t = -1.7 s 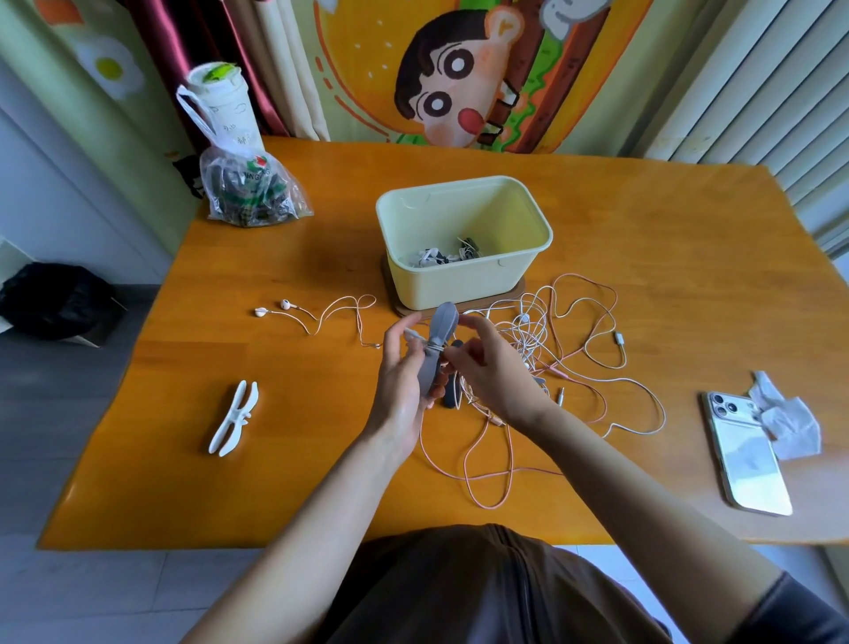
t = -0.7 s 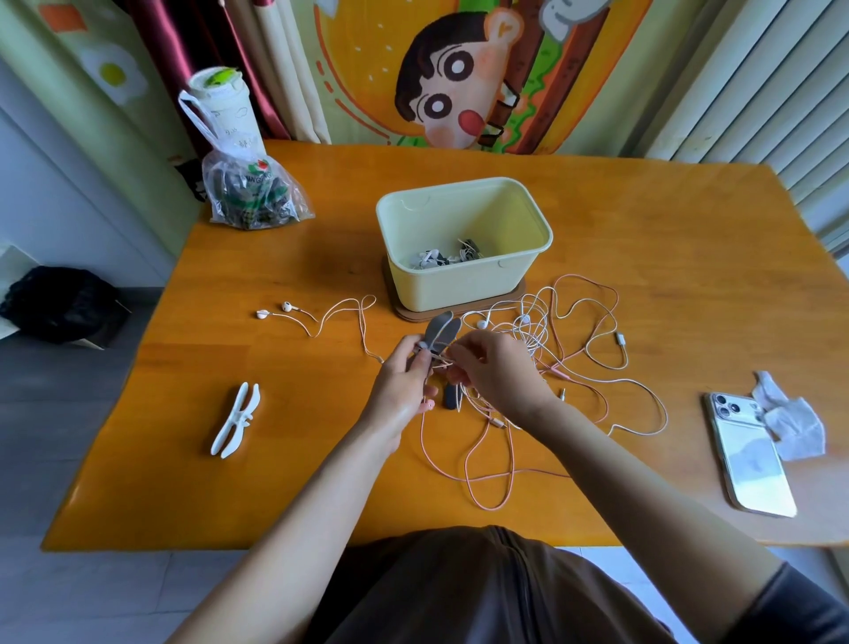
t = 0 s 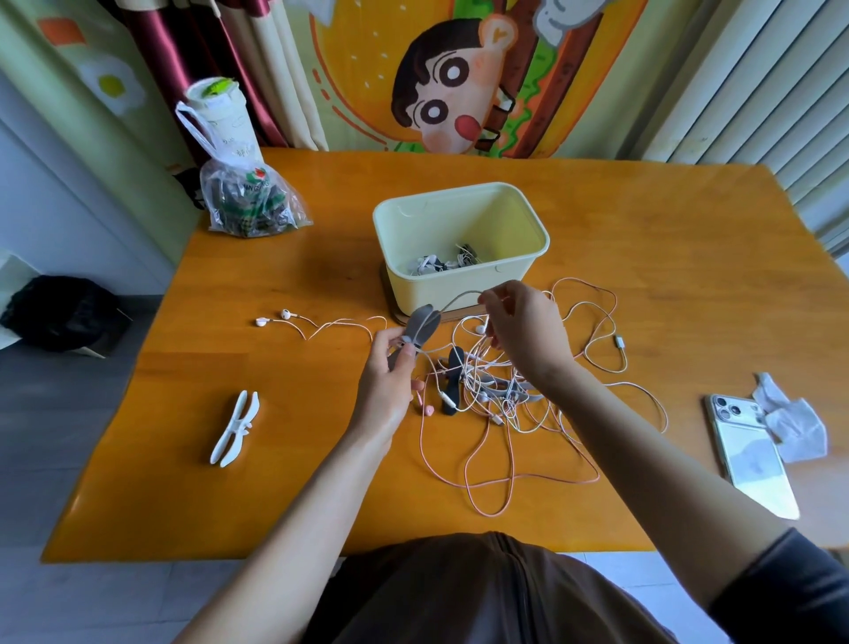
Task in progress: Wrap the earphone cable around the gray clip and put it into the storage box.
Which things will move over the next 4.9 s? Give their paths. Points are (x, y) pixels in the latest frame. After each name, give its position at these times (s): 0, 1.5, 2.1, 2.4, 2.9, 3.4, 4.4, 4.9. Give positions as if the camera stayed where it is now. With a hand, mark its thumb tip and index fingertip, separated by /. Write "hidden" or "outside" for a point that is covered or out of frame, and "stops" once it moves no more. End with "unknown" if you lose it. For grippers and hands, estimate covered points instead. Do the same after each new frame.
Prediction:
gray cable clip: (415, 335) (424, 348) (421, 349) (448, 340) (420, 311) (417, 314) (424, 310) (429, 330)
white earphones: (462, 297) (440, 339) (443, 336) (461, 325) (435, 323) (431, 329) (435, 333) (430, 343)
left hand: (408, 337)/(411, 324) (415, 340)/(427, 335) (410, 338)/(417, 337) (438, 337)/(452, 326) (409, 307)/(425, 300) (404, 306)/(421, 308) (409, 302)/(430, 299) (418, 326)/(420, 322)
right hand: (487, 288)/(483, 298) (428, 346)/(434, 319) (450, 323)/(448, 325) (466, 301)/(467, 303) (439, 326)/(436, 348) (432, 338)/(432, 367) (437, 341)/(433, 374) (437, 359)/(425, 378)

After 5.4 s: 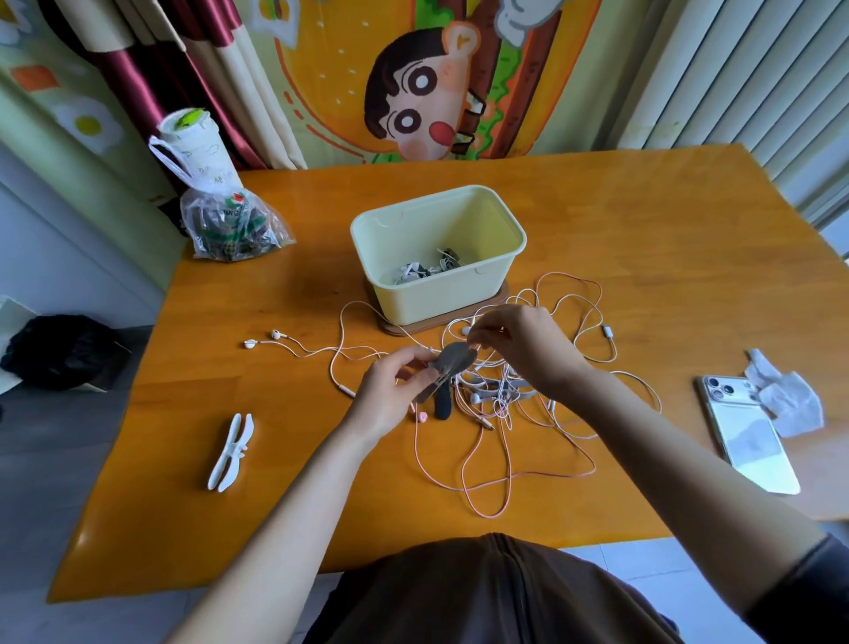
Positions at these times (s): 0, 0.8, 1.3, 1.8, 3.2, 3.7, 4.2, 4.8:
gray cable clip: (444, 369) (418, 321) (416, 340) (436, 353) (405, 306) (408, 329) (443, 342) (391, 297)
white earphones: (456, 363) (430, 327) (411, 350) (428, 349) (409, 320) (403, 326) (448, 333) (394, 301)
left hand: (435, 365)/(442, 356) (408, 321)/(428, 303) (405, 343)/(409, 335) (421, 354)/(424, 336) (399, 319)/(401, 306) (398, 331)/(398, 316) (431, 351)/(440, 335) (380, 300)/(403, 282)
right hand: (473, 328)/(467, 332) (443, 336)/(428, 356) (423, 374)/(415, 396) (462, 326)/(458, 336) (427, 354)/(426, 384) (453, 309)/(445, 327) (476, 283)/(469, 291) (419, 340)/(414, 363)

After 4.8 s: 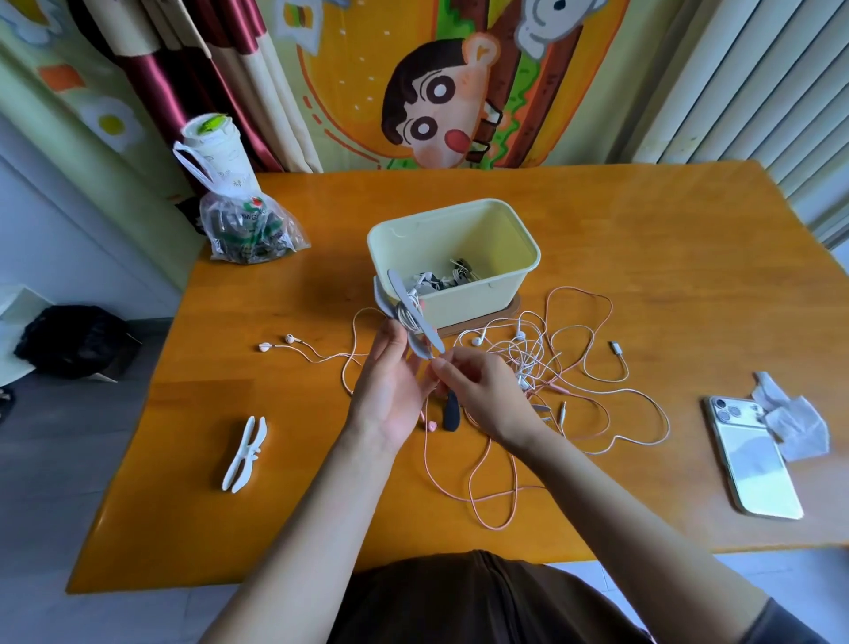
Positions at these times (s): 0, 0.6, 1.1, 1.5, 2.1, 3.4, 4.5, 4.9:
gray cable clip: (409, 315) (401, 355) (418, 384) (424, 381) (497, 371) (501, 380) (440, 345) (482, 369)
white earphones: (411, 319) (392, 354) (419, 379) (426, 381) (497, 375) (501, 380) (439, 353) (475, 369)
left hand: (398, 318)/(420, 300) (388, 358)/(394, 349) (409, 381)/(415, 370) (412, 389)/(430, 368) (489, 373)/(503, 354) (496, 392)/(502, 377) (427, 351)/(432, 343) (466, 375)/(475, 359)
right hand: (434, 357)/(429, 379) (425, 344)/(418, 354) (457, 334)/(451, 343) (457, 362)/(457, 378) (534, 384)/(528, 403) (518, 352)/(517, 362) (452, 394)/(442, 413) (516, 326)/(505, 342)

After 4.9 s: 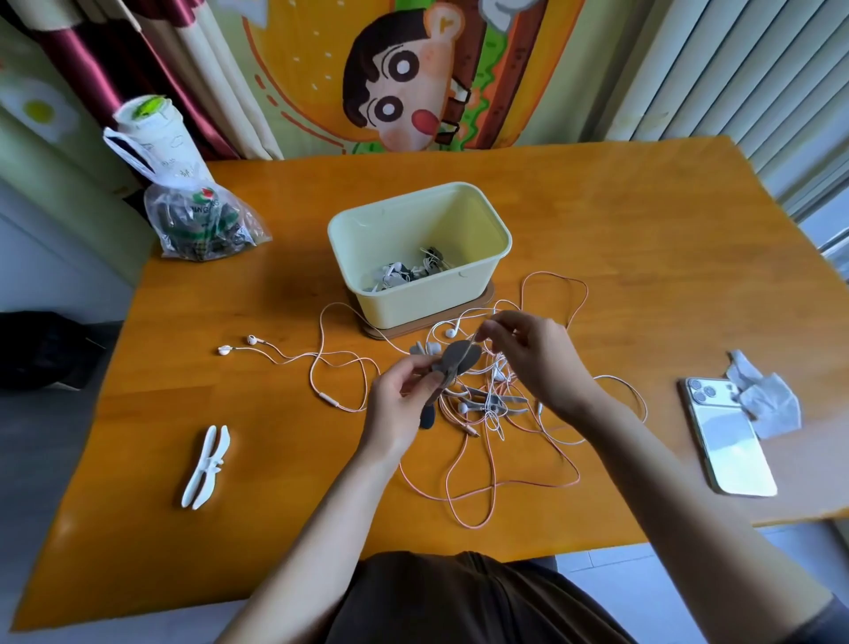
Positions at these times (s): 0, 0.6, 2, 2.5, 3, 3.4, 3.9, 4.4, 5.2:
gray cable clip: (452, 365) (442, 346) (454, 387) (447, 396) (443, 363) (421, 347) (442, 360) (459, 369) (422, 340)
white earphones: (444, 367) (446, 351) (451, 378) (448, 391) (444, 363) (424, 348) (437, 364) (458, 371) (424, 339)
left hand: (436, 373)/(445, 355) (437, 358)/(446, 342) (438, 389)/(448, 373) (438, 395)/(447, 381) (434, 364)/(448, 349) (411, 349)/(421, 339) (428, 368)/(433, 352) (447, 368)/(457, 356) (416, 342)/(428, 329)
right hand: (484, 320)/(474, 337) (472, 324)/(471, 339) (480, 341)/(476, 346) (482, 345)/(478, 346) (467, 365)/(457, 392) (438, 386)/(429, 416) (461, 357)/(450, 369) (476, 333)/(477, 342) (440, 391)/(432, 403)

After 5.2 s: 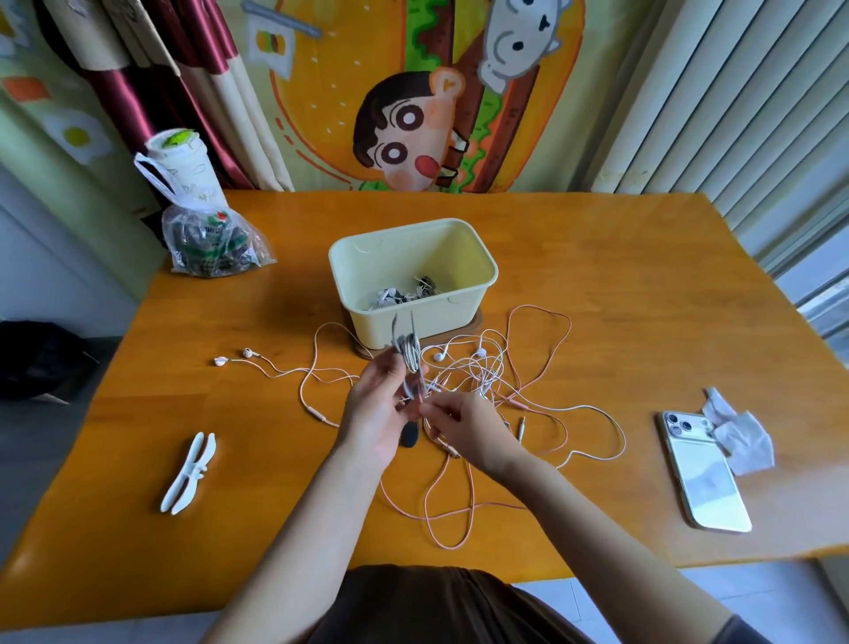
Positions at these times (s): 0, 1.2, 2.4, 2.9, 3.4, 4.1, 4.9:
gray cable clip: (407, 353) (446, 372) (433, 373) (433, 383) (428, 368) (434, 368) (427, 363)
white earphones: (410, 353) (444, 377) (431, 368) (434, 376) (434, 362) (437, 364) (438, 351)
left hand: (402, 355)/(414, 344) (438, 375)/(445, 362) (430, 374)/(441, 363) (438, 375)/(410, 342) (418, 360)/(414, 342) (429, 361)/(428, 361) (416, 364)/(409, 341)
right hand: (422, 403)/(414, 415) (470, 344)/(465, 358) (440, 375)/(439, 371) (448, 364)/(455, 369) (440, 359)/(450, 367) (442, 351)/(452, 358) (446, 354)/(459, 361)

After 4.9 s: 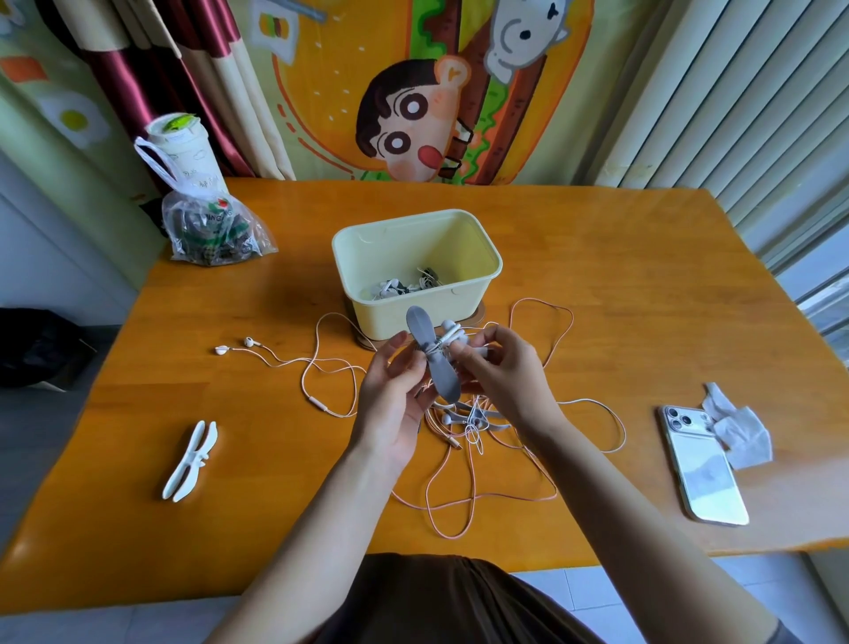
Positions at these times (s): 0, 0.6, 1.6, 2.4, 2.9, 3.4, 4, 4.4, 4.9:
gray cable clip: (432, 353) (424, 356) (427, 366) (424, 362) (432, 371) (420, 357) (404, 250) (370, 277) (367, 295)
white earphones: (443, 341) (436, 348) (437, 361) (436, 356) (446, 365) (430, 351) (413, 247) (378, 277) (371, 287)
left hand: (421, 354)/(414, 331) (412, 353)/(413, 331) (414, 359)/(411, 330) (410, 359)/(409, 332) (420, 367)/(420, 342) (406, 351)/(398, 332) (364, 303)/(357, 287) (354, 309)/(356, 298) (350, 311)/(355, 294)
right hand: (452, 344)/(465, 351) (446, 361)/(444, 369) (461, 351)/(458, 350) (463, 352)/(459, 338) (472, 366)/(468, 352) (415, 383)/(434, 361) (408, 268)/(420, 266) (373, 295)/(395, 285) (382, 288)/(384, 293)

